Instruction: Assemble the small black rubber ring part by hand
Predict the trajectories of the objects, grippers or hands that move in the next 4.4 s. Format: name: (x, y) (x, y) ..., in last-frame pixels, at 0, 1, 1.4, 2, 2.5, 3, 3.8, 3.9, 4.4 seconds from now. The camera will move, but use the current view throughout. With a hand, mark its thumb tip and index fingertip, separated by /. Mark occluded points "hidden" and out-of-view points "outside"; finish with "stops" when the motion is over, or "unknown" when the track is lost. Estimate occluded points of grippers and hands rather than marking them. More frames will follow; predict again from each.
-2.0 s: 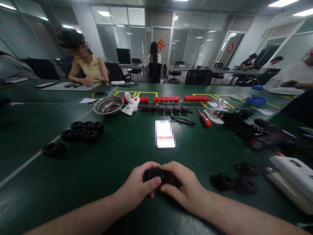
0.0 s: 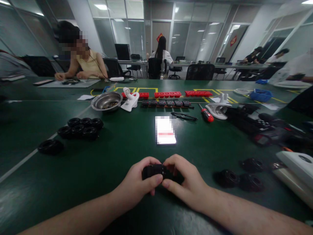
left hand: (162, 176)/(161, 170) (160, 172)/(161, 171) (161, 178)/(161, 175) (158, 168)/(159, 169) (160, 169)/(159, 171) (162, 177)/(159, 166) (163, 181)/(162, 165) (163, 179)/(161, 164) (161, 175)/(159, 160)
right hand: (164, 182)/(164, 169) (166, 181)/(163, 169) (165, 184)/(159, 167) (165, 185)/(159, 161) (165, 184)/(160, 165) (167, 178)/(162, 160) (165, 181)/(161, 164) (166, 181)/(164, 158) (166, 173)/(164, 157)

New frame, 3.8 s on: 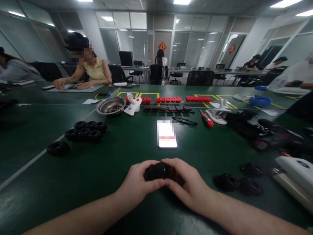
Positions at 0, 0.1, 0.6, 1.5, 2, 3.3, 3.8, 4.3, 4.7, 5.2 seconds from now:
right hand: (167, 183)/(163, 167) (168, 183)/(165, 161) (167, 175)/(165, 160) (168, 183)/(164, 160) (167, 182)/(164, 161) (168, 179)/(166, 172) (167, 179)/(166, 175) (169, 177)/(166, 169) (167, 178)/(166, 173) (167, 179)/(167, 173)

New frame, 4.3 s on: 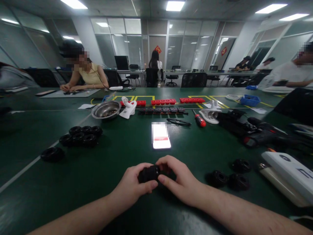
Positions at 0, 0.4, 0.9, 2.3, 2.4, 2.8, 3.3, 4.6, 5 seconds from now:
right hand: (160, 175)/(158, 168) (159, 176)/(158, 172) (158, 177)/(159, 172) (158, 174)/(161, 179) (159, 177)/(159, 174) (157, 178)/(162, 177) (160, 175)/(161, 175) (159, 172)/(163, 178) (161, 172)/(161, 173)

